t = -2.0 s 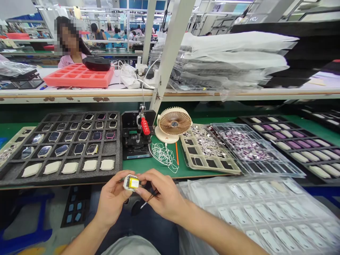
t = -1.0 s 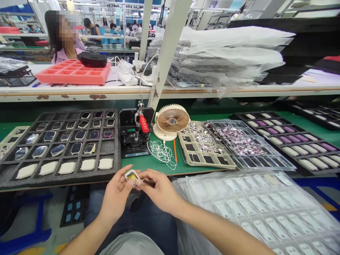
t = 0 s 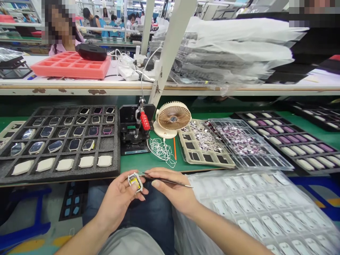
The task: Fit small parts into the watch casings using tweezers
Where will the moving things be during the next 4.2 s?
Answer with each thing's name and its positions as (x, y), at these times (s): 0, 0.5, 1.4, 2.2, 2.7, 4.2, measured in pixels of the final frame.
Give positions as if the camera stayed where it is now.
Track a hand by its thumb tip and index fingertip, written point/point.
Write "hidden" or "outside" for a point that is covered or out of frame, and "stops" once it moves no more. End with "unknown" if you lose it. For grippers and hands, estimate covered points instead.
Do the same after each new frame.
white watch casing with yellow-taped battery: (135, 183) (136, 185) (137, 185) (141, 189) (146, 190) (148, 194)
black tweezers: (166, 181) (166, 207) (166, 207) (188, 149) (211, 141) hidden
left hand: (139, 183)/(138, 172) (141, 184)/(140, 172) (139, 185)/(142, 174) (144, 186)/(145, 181) (146, 185)/(148, 179) (146, 182)/(152, 182)
right hand: (152, 182)/(149, 175) (149, 197)/(141, 192) (149, 197)/(142, 193) (178, 148)/(177, 150) (206, 145)/(211, 145) (157, 190)/(150, 189)

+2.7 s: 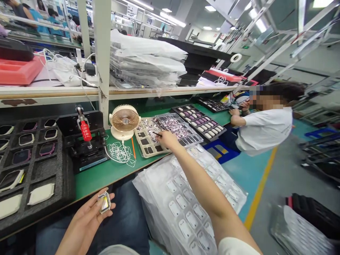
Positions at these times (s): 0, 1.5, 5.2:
white watch casing with yellow-taped battery: (104, 203) (100, 209) outside
left hand: (102, 197)/(107, 189) (100, 196)/(108, 192) outside/(98, 239)
right hand: (155, 138)/(158, 137) (108, 200)/(99, 204) unknown

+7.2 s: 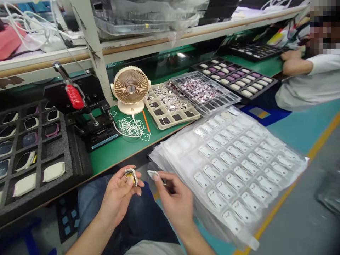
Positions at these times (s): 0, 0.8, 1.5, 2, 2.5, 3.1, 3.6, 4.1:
white watch casing with yellow-taped battery: (131, 177) (121, 164) (111, 174) (109, 174) (114, 174) (120, 173) (116, 168) (113, 163)
black tweezers: (167, 186) (148, 160) (130, 186) (122, 191) (125, 185) (130, 164) hidden hidden
white watch back cover: (153, 175) (132, 163) (114, 173) (111, 173) (115, 173) (120, 172) (116, 167) (113, 162)
red-handled toggle press lever: (74, 96) (74, 96) (74, 96) (74, 96) (74, 96) (74, 96) (85, 101) (57, 48)
left hand: (134, 176)/(133, 166) (120, 163)/(123, 154) (111, 178)/(108, 166) (111, 179)/(105, 169) (110, 172)/(109, 167) (115, 177)/(119, 169) (113, 145)/(116, 142) (111, 166)/(111, 157)
right hand: (157, 177)/(157, 178) (136, 165)/(137, 163) (117, 181)/(112, 175) (119, 181)/(108, 173) (117, 178)/(118, 179) (119, 161)/(127, 178) (86, 103)/(58, 88) (111, 135)/(99, 132)

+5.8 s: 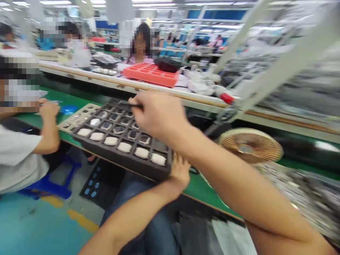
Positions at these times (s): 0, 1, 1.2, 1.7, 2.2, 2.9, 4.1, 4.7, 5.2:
white watch casing with yellow-taped battery: (144, 140) hidden hidden (168, 174) (184, 194) (191, 203) (191, 205) (186, 204) (191, 209)
black tweezers: (134, 106) (244, 159) (275, 194) (198, 212) (208, 222) (232, 218) (224, 248) (261, 217) (250, 215)
red-handled toggle press lever: (226, 98) (230, 134) (231, 138) stops
left hand: (191, 165)/(189, 158) (152, 141)/(147, 136) (149, 144)/(149, 138) (172, 171)/(166, 158) (187, 194)/(180, 181) (197, 201)/(194, 197) (195, 206)/(191, 196) (190, 203)/(190, 199) (195, 208)/(195, 206)
right hand: (137, 105)/(139, 106) (244, 148)/(234, 135) (271, 172)/(248, 159) (187, 194)/(185, 186) (189, 199)/(183, 197) (237, 217)/(221, 209) (198, 221)/(203, 217) (241, 196)/(241, 193) (235, 198)/(229, 195)

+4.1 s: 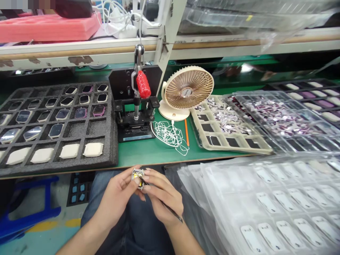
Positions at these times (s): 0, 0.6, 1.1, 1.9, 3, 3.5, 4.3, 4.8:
white watch casing with yellow-taped battery: (139, 178) (139, 176) (143, 178) (150, 189) (165, 215) (154, 212) (145, 200) (144, 198)
black tweezers: (167, 207) (196, 154) (190, 155) (296, 242) (316, 252) hidden hidden (155, 228)
white watch back cover: hidden hidden hidden hidden hidden (157, 191) (150, 201) (146, 199)
left hand: (141, 177)/(142, 165) (140, 174)/(144, 168) (145, 176)/(149, 172) (152, 190)/(154, 177) (166, 213)/(170, 200) (152, 207)/(158, 197) (145, 208)/(145, 188) (145, 207)/(145, 187)
right hand: (148, 189)/(144, 188) (180, 143)/(180, 139) (177, 146)/(174, 145) (281, 242)/(275, 243) outside/(289, 244) (167, 202)/(162, 194) (150, 213)/(149, 207) (153, 211)/(146, 204)

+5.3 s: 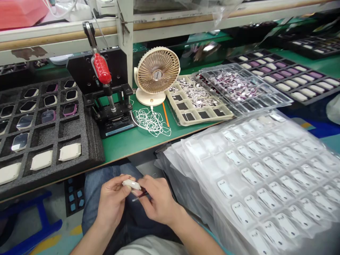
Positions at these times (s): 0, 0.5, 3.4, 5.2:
white watch casing with yellow-taped battery: (132, 186) (140, 186) hidden hidden
white watch casing with yellow-taped battery: (20, 142) (20, 142) (20, 142) outside
black tweezers: (141, 196) (152, 191) hidden hidden
white watch back cover: (132, 183) (140, 185) hidden hidden
left hand: (131, 186)/(126, 176) (132, 186)/(140, 180) (124, 121)/(119, 113) outside
right hand: (137, 191)/(136, 190) (140, 173)/(143, 190) (70, 117)/(67, 116) unknown

